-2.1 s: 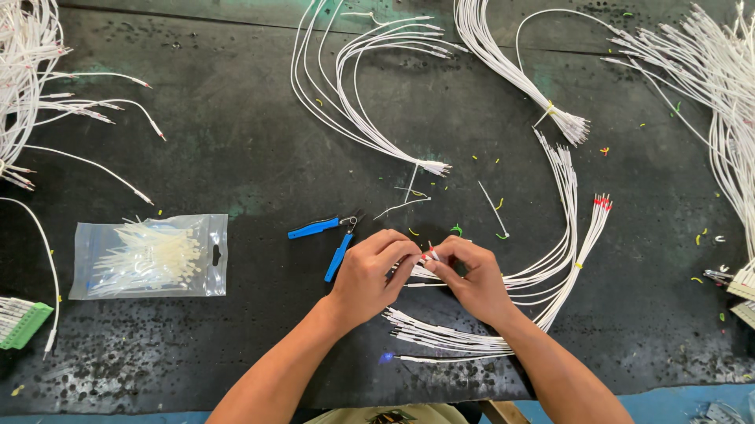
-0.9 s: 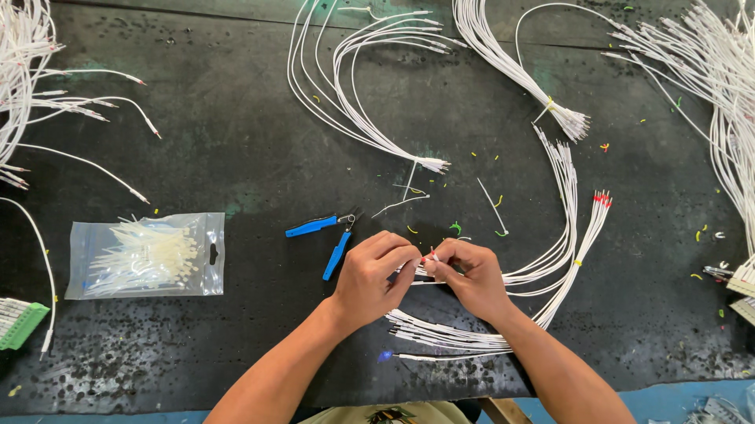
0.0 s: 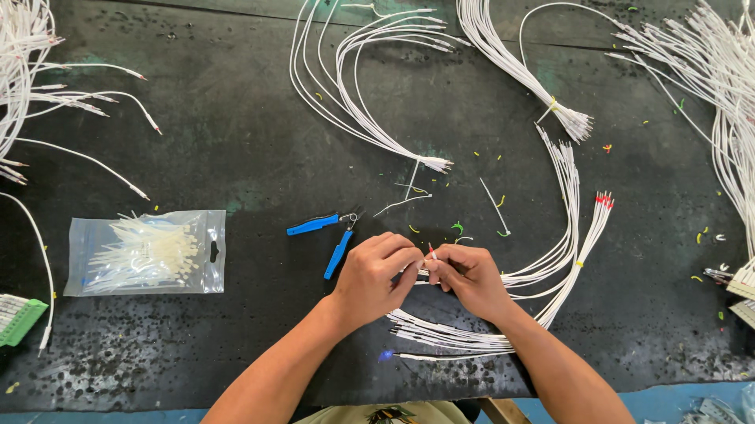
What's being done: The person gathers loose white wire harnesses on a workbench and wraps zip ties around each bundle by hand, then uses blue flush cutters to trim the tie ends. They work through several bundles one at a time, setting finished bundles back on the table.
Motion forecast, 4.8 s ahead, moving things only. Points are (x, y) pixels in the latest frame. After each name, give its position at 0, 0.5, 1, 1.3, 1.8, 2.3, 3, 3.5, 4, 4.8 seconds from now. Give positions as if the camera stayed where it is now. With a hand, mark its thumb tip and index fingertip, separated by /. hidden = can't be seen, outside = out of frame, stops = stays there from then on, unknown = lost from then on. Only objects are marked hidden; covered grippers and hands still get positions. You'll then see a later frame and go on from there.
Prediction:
white wire bundle: (560, 254) (562, 254) (563, 255) (562, 253) (570, 255) (561, 262) (560, 264) (534, 263) (505, 263) (391, 261)
white zip tie: (494, 205) (494, 205) (494, 205) (494, 205) (494, 205) (494, 205) (494, 205) (494, 205) (481, 200) (463, 194)
left hand: (417, 264)/(419, 258) (414, 257)/(414, 254) (416, 258)/(415, 255) (418, 260)/(416, 252) (437, 288)/(448, 260) (580, 389)/(606, 376) (461, 251)/(468, 228) (516, 296)/(517, 294) (475, 244)/(471, 251) (396, 260)/(387, 262)
right hand: (430, 261)/(425, 267) (429, 263)/(431, 259) (429, 265)/(432, 260) (432, 260)/(431, 255) (452, 281)/(461, 272) (447, 271)/(454, 264) (456, 246)/(457, 242) (643, 331)/(602, 251) (643, 316)/(655, 255) (474, 213)/(481, 213)

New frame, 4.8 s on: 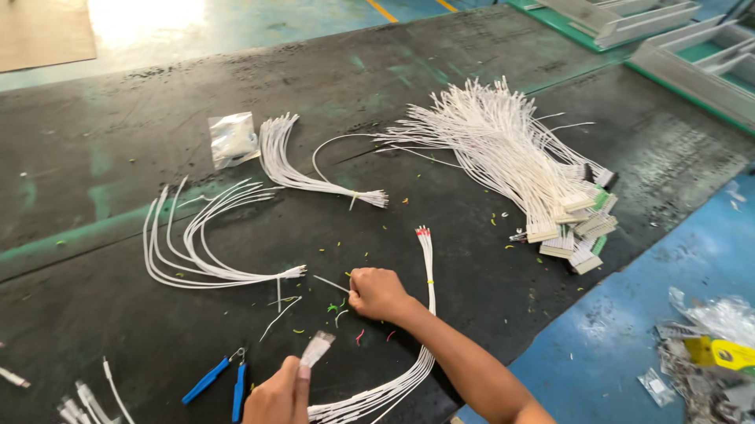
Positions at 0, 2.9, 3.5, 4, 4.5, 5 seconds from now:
white wire bundle: (301, 371) hidden outside (136, 417) (129, 396) outside
white zip tie: (334, 284) hidden (294, 339) (297, 342) hidden hidden
left hand: (304, 367)/(299, 374) (274, 282)/(280, 282) (295, 336)/(298, 336) (298, 342)/(298, 340) (301, 316)/(298, 310) (317, 336)/(310, 323)
right hand: (351, 293)/(357, 289) (275, 286)/(271, 279) (309, 346)/(304, 336) (302, 347)/(300, 336) (287, 323)/(300, 321) (305, 336)/(314, 336)

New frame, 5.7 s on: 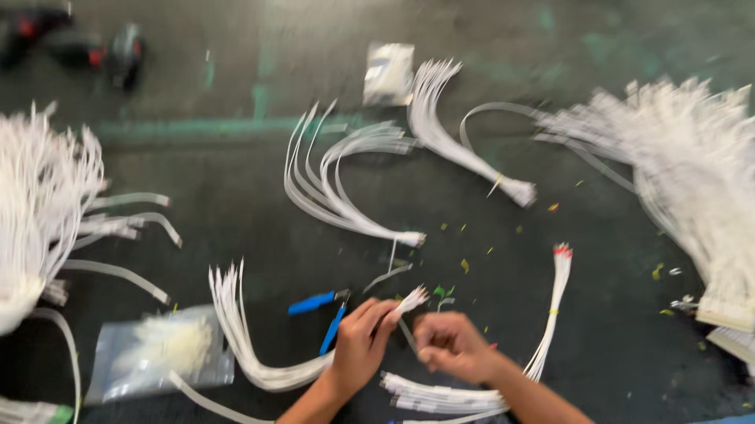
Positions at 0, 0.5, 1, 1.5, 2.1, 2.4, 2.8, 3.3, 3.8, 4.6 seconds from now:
white wire bundle: (281, 378) (277, 379) (269, 369) (278, 168) (338, 209) stops
white wire bundle with red tips: (534, 367) (534, 367) (534, 367) (534, 367) (530, 393) (516, 396) (441, 405) (433, 412) (453, 399) (433, 391)
blue flush cutters: (327, 311) (327, 311) (327, 311) (327, 311) (327, 311) (327, 311) (327, 311) (346, 311) (458, 400) (505, 356)
white zip tie: (408, 336) (405, 324) (398, 318) (404, 225) (414, 268) stops
left hand: (395, 314)/(397, 305) (397, 319)/(401, 306) (369, 306)/(378, 301) (373, 189)/(392, 172) (468, 419)/(462, 388) (462, 414)/(458, 406) (364, 401)/(350, 392) (352, 324)/(349, 292) (465, 407)/(484, 377) (467, 361)/(458, 353)
right hand: (421, 351)/(427, 351) (408, 331)/(419, 344) (432, 312)/(426, 328) (438, 290)/(431, 303) (569, 236)/(565, 232) (621, 251)/(617, 245) (443, 343)/(442, 323) (430, 365)/(423, 340) (457, 392)/(437, 357) (506, 372)/(513, 334)

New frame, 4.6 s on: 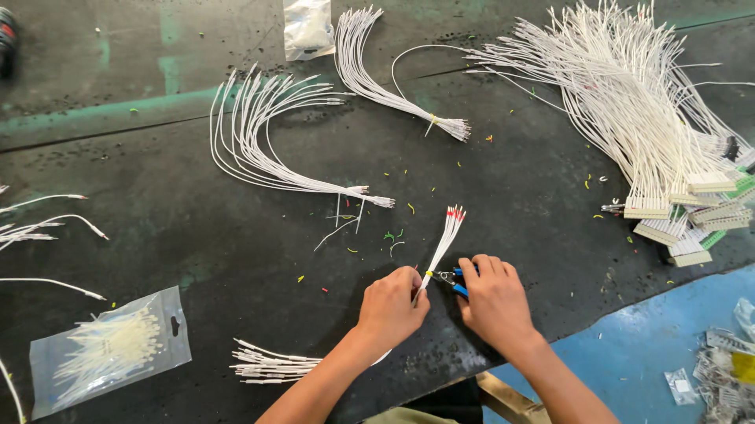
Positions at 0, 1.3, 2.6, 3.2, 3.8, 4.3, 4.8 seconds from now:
white wire bundle with red tips: (399, 327) (402, 325) (395, 317) (418, 315) (417, 275) (419, 274) (413, 277)
blue flush cutters: (458, 280) (457, 273) (506, 226) (513, 225) stops
left hand: (424, 293)/(416, 287) (426, 281)/(432, 278) (421, 275)/(426, 271) (373, 342)/(367, 324) (347, 318)/(338, 314) (333, 295)/(315, 253) (379, 289)/(398, 254)
right hand: (462, 296)/(463, 259) (463, 286)/(459, 246) (485, 235)/(506, 196) (460, 262)/(491, 267) (414, 313)/(384, 271) (388, 279)/(386, 288) (386, 291)/(384, 285)

